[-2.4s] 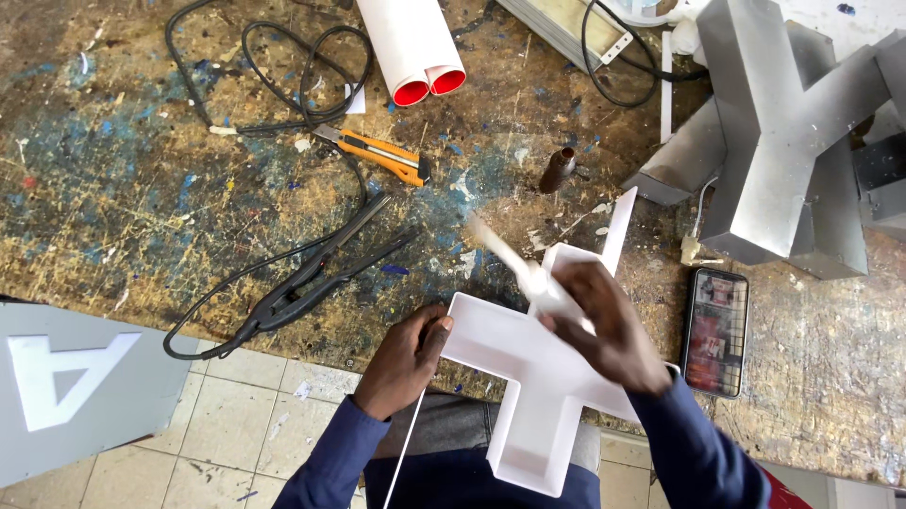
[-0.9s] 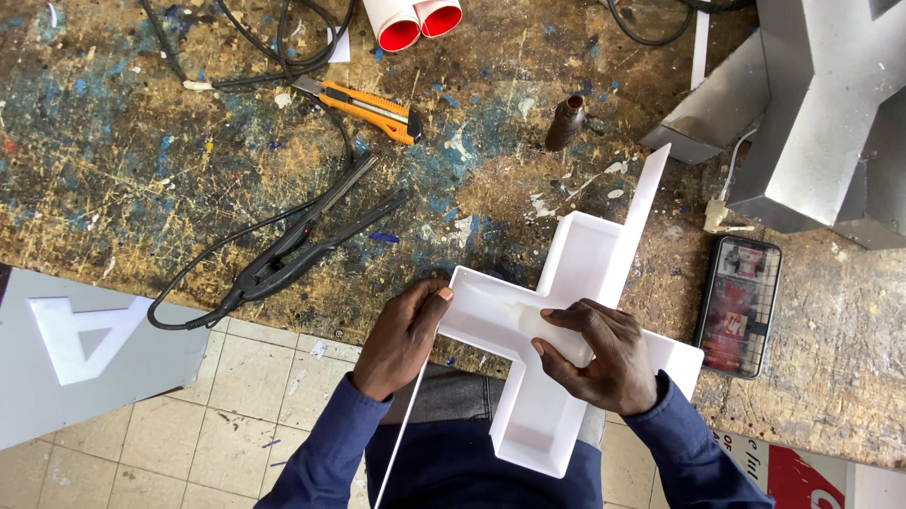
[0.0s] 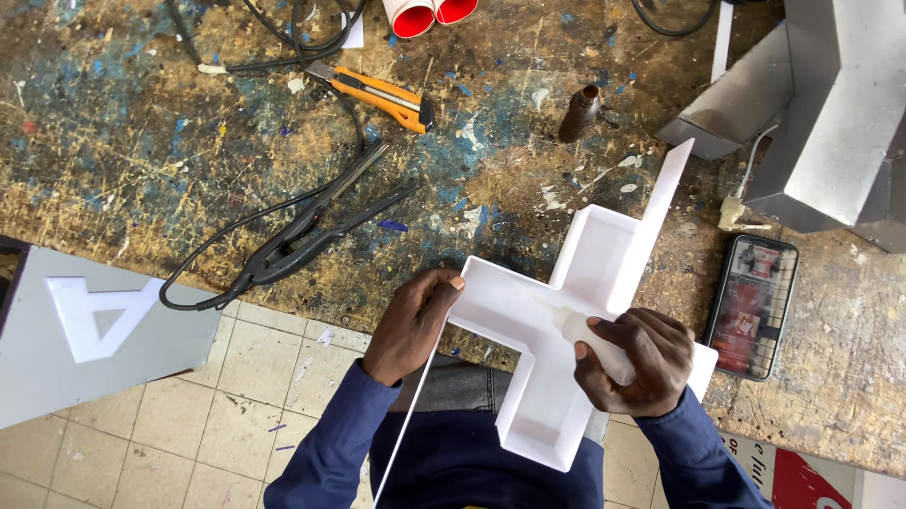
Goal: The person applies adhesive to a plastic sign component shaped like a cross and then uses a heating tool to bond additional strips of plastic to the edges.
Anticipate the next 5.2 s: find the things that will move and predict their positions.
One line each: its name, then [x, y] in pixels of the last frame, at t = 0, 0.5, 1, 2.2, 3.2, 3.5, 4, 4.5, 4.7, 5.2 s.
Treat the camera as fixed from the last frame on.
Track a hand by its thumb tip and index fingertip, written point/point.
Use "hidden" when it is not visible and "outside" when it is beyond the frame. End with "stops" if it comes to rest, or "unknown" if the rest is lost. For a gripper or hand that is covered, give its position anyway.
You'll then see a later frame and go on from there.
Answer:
white glue bottle with long nozzle: [590, 338] [585, 345] [590, 370] [573, 335] [573, 339] [572, 336] [577, 334] [598, 342] stops
left hand: [453, 280]/[465, 280] [471, 289]/[480, 300] [471, 288]/[479, 293] [469, 290]/[462, 313] [462, 291]/[469, 297] [464, 290]/[465, 303] [459, 339]/[465, 314] [462, 339]/[468, 314] [459, 340]/[467, 323] [458, 343]/[459, 334]
right hand: [584, 343]/[586, 326] [566, 352]/[581, 337] [579, 384]/[586, 365] [562, 351]/[579, 324] [566, 353]/[579, 325] [569, 351]/[581, 324] [574, 348]/[586, 322] [603, 349]/[609, 331] [608, 351]/[612, 330] [599, 354]/[608, 333]

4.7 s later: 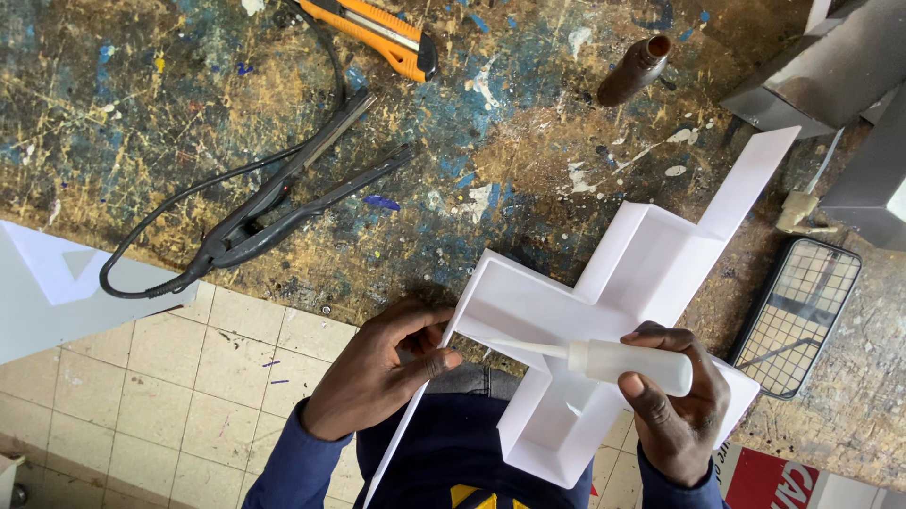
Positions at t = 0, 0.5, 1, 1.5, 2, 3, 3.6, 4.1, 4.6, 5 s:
white cross-shaped plastic sign piece: [600, 338] [599, 341] [601, 336] [600, 335] [595, 363] [589, 372] [540, 366] [543, 364] [547, 363] [551, 363]
white glue bottle with long nozzle: [623, 363] [615, 365] [613, 364] [631, 361] [623, 326] [561, 330] [587, 228] [549, 142] stops
left hand: [458, 357]/[467, 332] [457, 360]/[458, 345] [456, 358]/[461, 334] [459, 355]/[470, 299] [463, 364]/[471, 317] [535, 388]/[502, 271] [475, 367]/[457, 234] [480, 360]/[467, 236] [483, 357]/[476, 231] [483, 360]/[480, 234]
right hand: [630, 377]/[635, 347] [618, 376]/[629, 348] [616, 375]/[627, 349] [631, 375]/[645, 349] [610, 354]/[631, 303] [535, 343]/[569, 304] [543, 246]/[587, 185] [558, 176]/[574, 109] [599, 177]/[615, 132] [603, 120]/[675, 43]

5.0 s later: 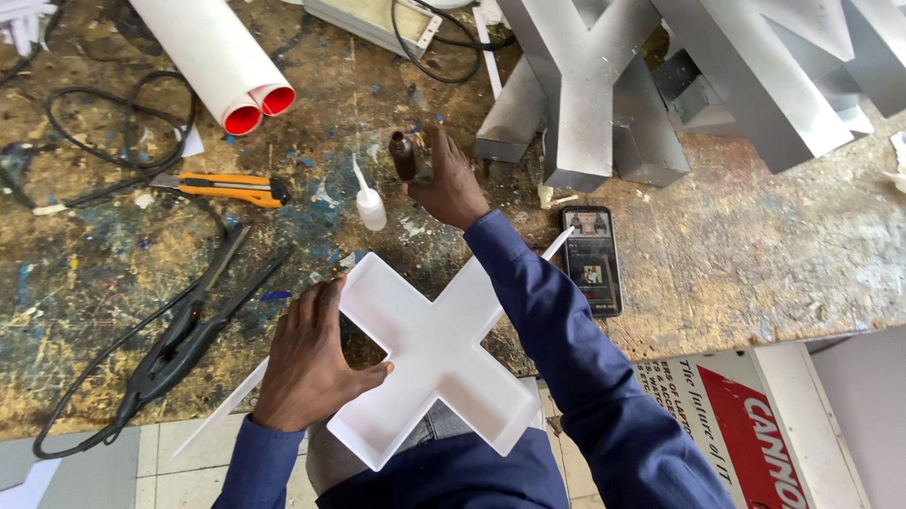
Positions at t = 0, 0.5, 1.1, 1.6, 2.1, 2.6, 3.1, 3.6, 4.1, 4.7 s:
white cross-shaped plastic sign piece: [436, 348] [435, 348] [429, 345] [421, 347] [419, 350] [415, 349] stops
small brown bottle: [403, 157] [414, 149] [413, 240] [398, 242] [390, 241] [383, 243] [377, 247] [377, 250] [366, 263] [329, 292]
left hand: [388, 370]/[344, 275] [388, 369]/[343, 276] [392, 376]/[325, 276] [384, 373]/[331, 277] [379, 369]/[339, 279] [379, 368]/[336, 279] [380, 367]/[335, 278] [379, 367]/[336, 278] [378, 369]/[315, 272] [380, 369]/[297, 268]
right hand: [410, 187]/[422, 132] [405, 170]/[413, 142] [421, 266]/[432, 225] [418, 249]/[409, 225] [417, 246]/[401, 224] [413, 243]/[395, 226] [414, 243]/[391, 233] [413, 249]/[390, 238] [396, 266]/[381, 243] [354, 289]/[345, 278]

